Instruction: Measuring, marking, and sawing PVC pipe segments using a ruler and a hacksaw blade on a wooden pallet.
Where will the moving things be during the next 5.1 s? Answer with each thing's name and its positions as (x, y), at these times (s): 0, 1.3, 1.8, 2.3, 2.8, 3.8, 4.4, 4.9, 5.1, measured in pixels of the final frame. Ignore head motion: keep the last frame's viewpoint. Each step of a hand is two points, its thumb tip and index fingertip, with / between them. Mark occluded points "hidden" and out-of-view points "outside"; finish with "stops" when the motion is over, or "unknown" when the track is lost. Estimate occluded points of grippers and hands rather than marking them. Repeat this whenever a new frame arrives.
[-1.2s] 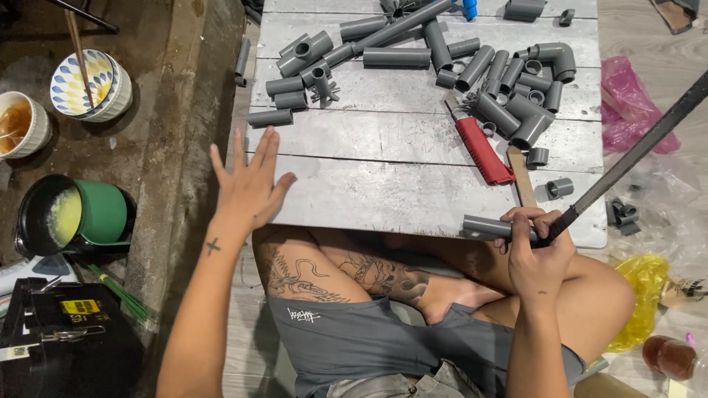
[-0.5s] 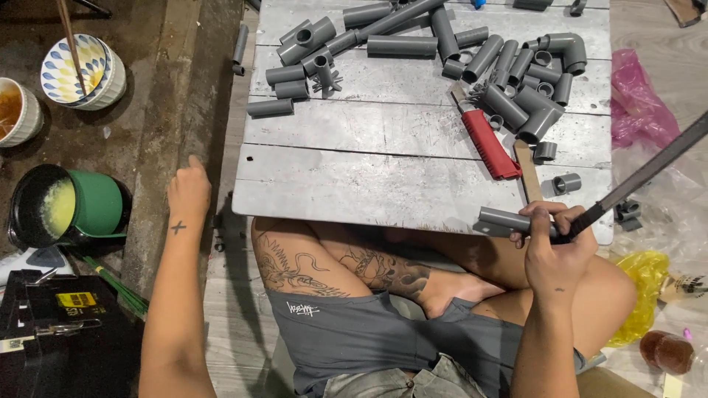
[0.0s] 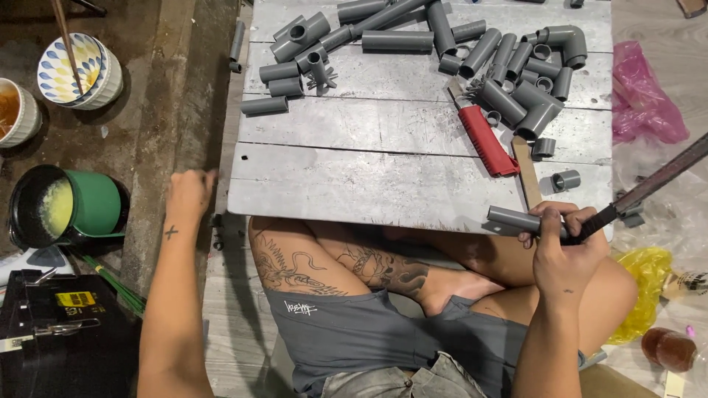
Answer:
hacksaw blade with black handle: (658, 179) (674, 196) (513, 157) (440, 96) (479, 98) (411, 117) (420, 133) (425, 145) (417, 123)
short gray PVC pipe segment: (520, 220) (531, 221) (459, 205) (404, 171) (411, 158) (404, 132) (409, 137) stops
left hand: (216, 174)/(207, 189) (201, 210)/(206, 207) (203, 206)/(199, 196) (346, 190)/(345, 178) (403, 163)/(409, 152) (396, 145)/(399, 126) (403, 147)/(403, 135) stops
right hand: (552, 208)/(572, 235) (571, 210)/(585, 238) (463, 193)/(477, 204) (429, 157)/(434, 170) (477, 181)/(474, 192) (434, 188)/(441, 191) (447, 202)/(457, 215) (451, 214)/(463, 225) (444, 193)/(450, 201)

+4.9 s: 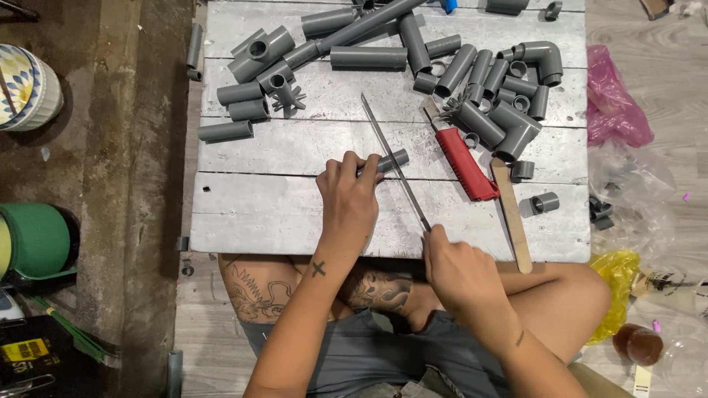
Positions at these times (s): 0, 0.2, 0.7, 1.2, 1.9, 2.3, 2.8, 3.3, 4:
hacksaw blade with black handle: (399, 172) (390, 150) (401, 172) (410, 190) (410, 182) (392, 152) (413, 202) (402, 186) (401, 173)
short gray PVC pipe segment: (382, 165) (383, 167) (384, 167) (383, 166) (389, 169) (386, 166) (375, 162) (368, 149) (374, 148)
left hand: (377, 174)/(376, 165) (378, 177)/(379, 167) (379, 177)/(379, 168) (377, 175)/(378, 167) (373, 182)/(385, 165) (376, 179)/(382, 164) (363, 176)/(367, 152) (343, 172)/(361, 139) (360, 162)/(370, 141)
right hand: (429, 245)/(441, 255) (420, 223)/(427, 231) (434, 244)/(442, 250) (445, 265)/(454, 255) (436, 250)/(449, 266) (429, 223)/(437, 226) (455, 266)/(466, 276) (455, 264)/(455, 260) (437, 249)/(444, 251)

